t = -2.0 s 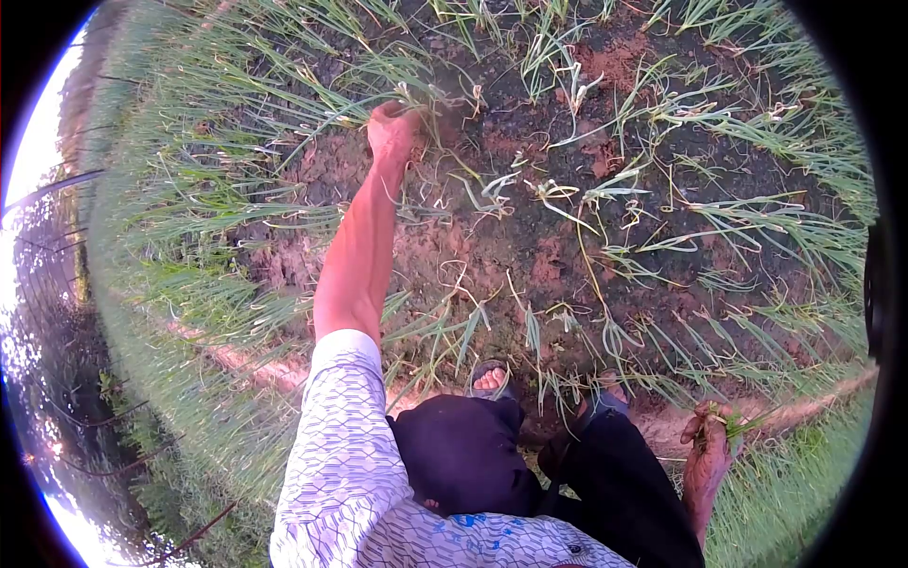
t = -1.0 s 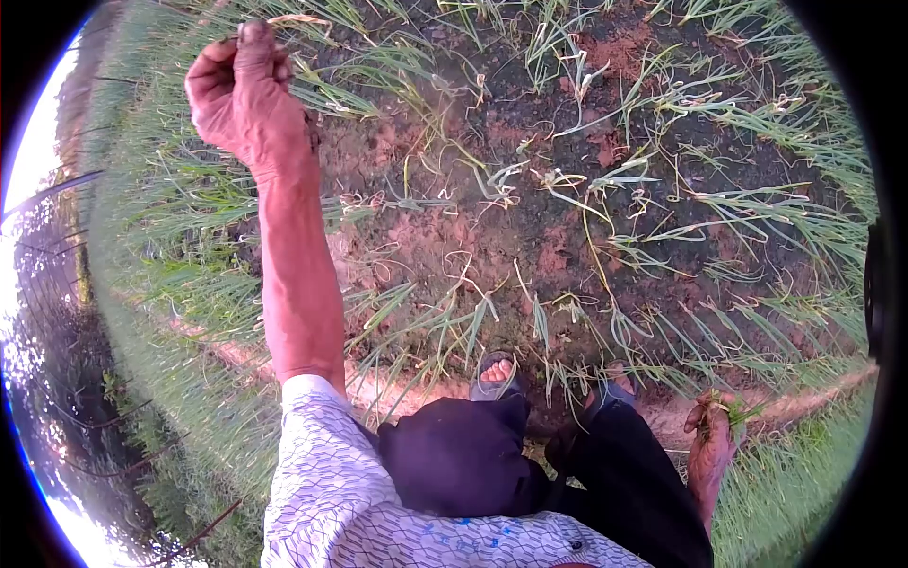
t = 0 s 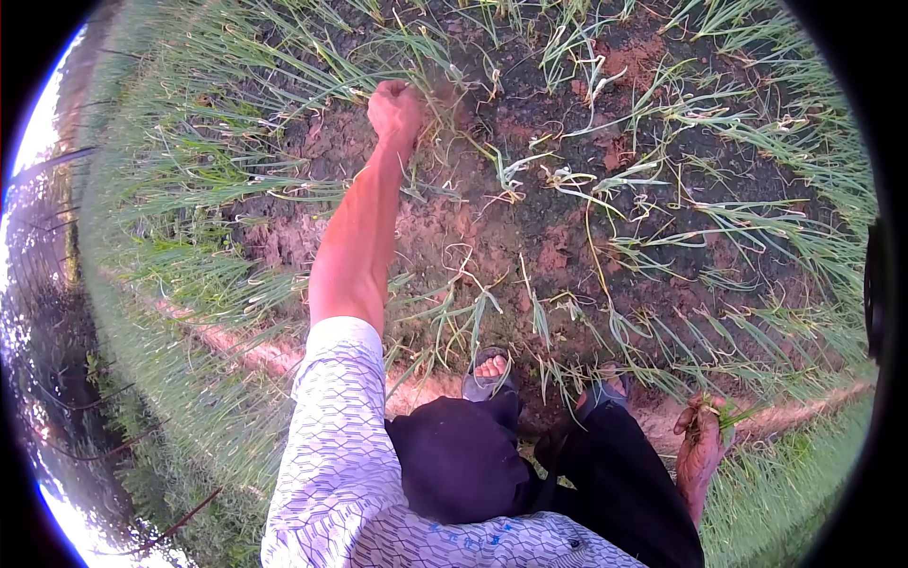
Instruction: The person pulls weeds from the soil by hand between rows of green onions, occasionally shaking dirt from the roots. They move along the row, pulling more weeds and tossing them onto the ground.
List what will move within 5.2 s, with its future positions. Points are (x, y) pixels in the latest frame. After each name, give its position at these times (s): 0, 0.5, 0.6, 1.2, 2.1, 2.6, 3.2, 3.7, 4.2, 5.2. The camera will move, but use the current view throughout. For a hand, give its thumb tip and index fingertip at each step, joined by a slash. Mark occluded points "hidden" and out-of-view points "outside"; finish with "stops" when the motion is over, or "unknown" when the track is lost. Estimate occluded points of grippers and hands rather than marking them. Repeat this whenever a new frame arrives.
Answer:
bunch of green weeds with muddy roots: (717, 416) (717, 418) (718, 419) (722, 416) (723, 420) (729, 421) (725, 406) (709, 411) (713, 410) (698, 402)
small thin weed sprigs: hidden hidden hidden hidden hidden (626, 70) (461, 166) hidden hidden (571, 191)
left hand: (413, 88)/(404, 88) (411, 90)/(406, 86) (428, 88)/(428, 83) (459, 79)/(449, 74) (608, 95)/(589, 91) (622, 46)/(623, 60) (433, 141)/(439, 165) (510, 228)/(509, 225) (529, 207)/(513, 152) (570, 159)/(567, 191)
right hand: (710, 408)/(708, 399) (707, 410)/(709, 398) (708, 411)/(711, 397) (710, 410)/(713, 396) (715, 414)/(716, 405) (720, 412)/(716, 408) (712, 401)/(716, 389) (692, 405)/(696, 397) (696, 403)/(700, 396) (686, 390)/(688, 384)

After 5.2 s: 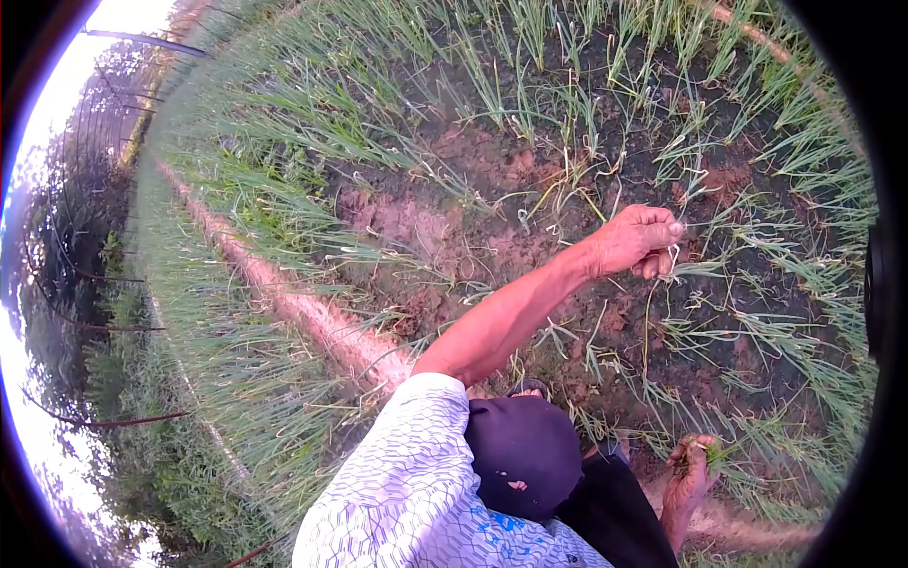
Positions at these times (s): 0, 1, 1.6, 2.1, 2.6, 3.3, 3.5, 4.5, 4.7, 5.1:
left hand: (679, 234)/(669, 255) (562, 275)/(559, 273) (529, 237)/(521, 233) (524, 229)/(513, 225) (526, 234)/(523, 235) (523, 239)/(526, 234) (522, 224)/(526, 222) (510, 222)/(513, 226) (515, 227)/(509, 227) (485, 224)/(489, 223)

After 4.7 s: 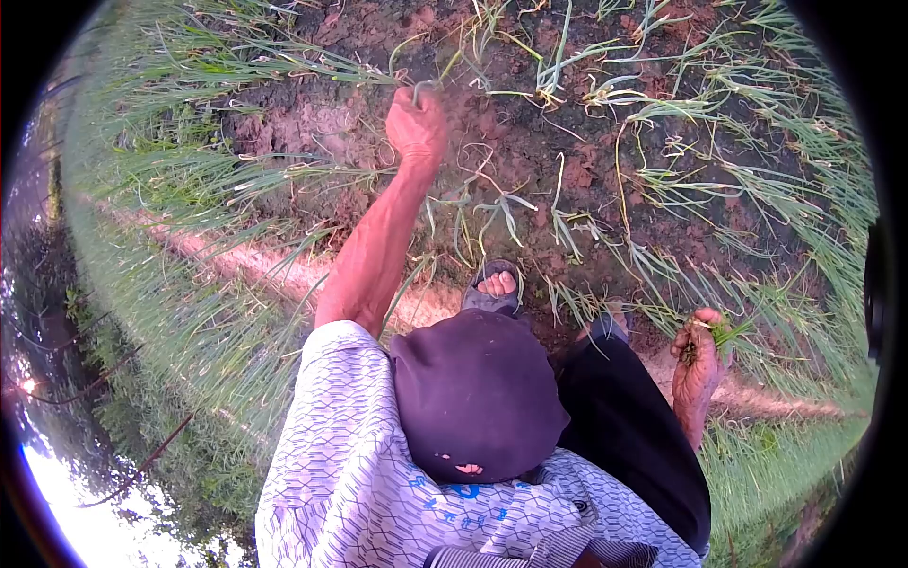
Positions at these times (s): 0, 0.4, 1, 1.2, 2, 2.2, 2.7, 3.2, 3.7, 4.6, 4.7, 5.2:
bunch of green weeds with muddy roots: (712, 335) (709, 332) (700, 315) (701, 315) (700, 313) (699, 313) (699, 311) (698, 302) (728, 274) (735, 281) (749, 286) (734, 264)
small thin weed sprigs: hidden hidden hidden hidden hidden hidden hidden hidden (416, 65) (719, 295) (737, 309) hidden
left hand: (425, 90)/(419, 93) (386, 98)/(392, 95) (386, 78)/(379, 74) (387, 78)/(380, 75) (380, 82)/(371, 86) (370, 85)/(362, 85) (365, 81)/(364, 79) (353, 56)/(358, 53) (416, 75)/(404, 122) (703, 291)/(714, 293) (718, 302)/(742, 308) (698, 331)/(756, 206)
right hand: (701, 324)/(702, 312) (698, 319)/(700, 307) (684, 304)/(685, 293) (681, 306)/(683, 296) (680, 306)/(682, 296) (680, 306)/(681, 297) (678, 305)/(680, 295) (674, 296)/(677, 287) (700, 264)/(702, 246) (710, 287)/(707, 260) (735, 292)/(725, 259) (706, 286)/(711, 248)

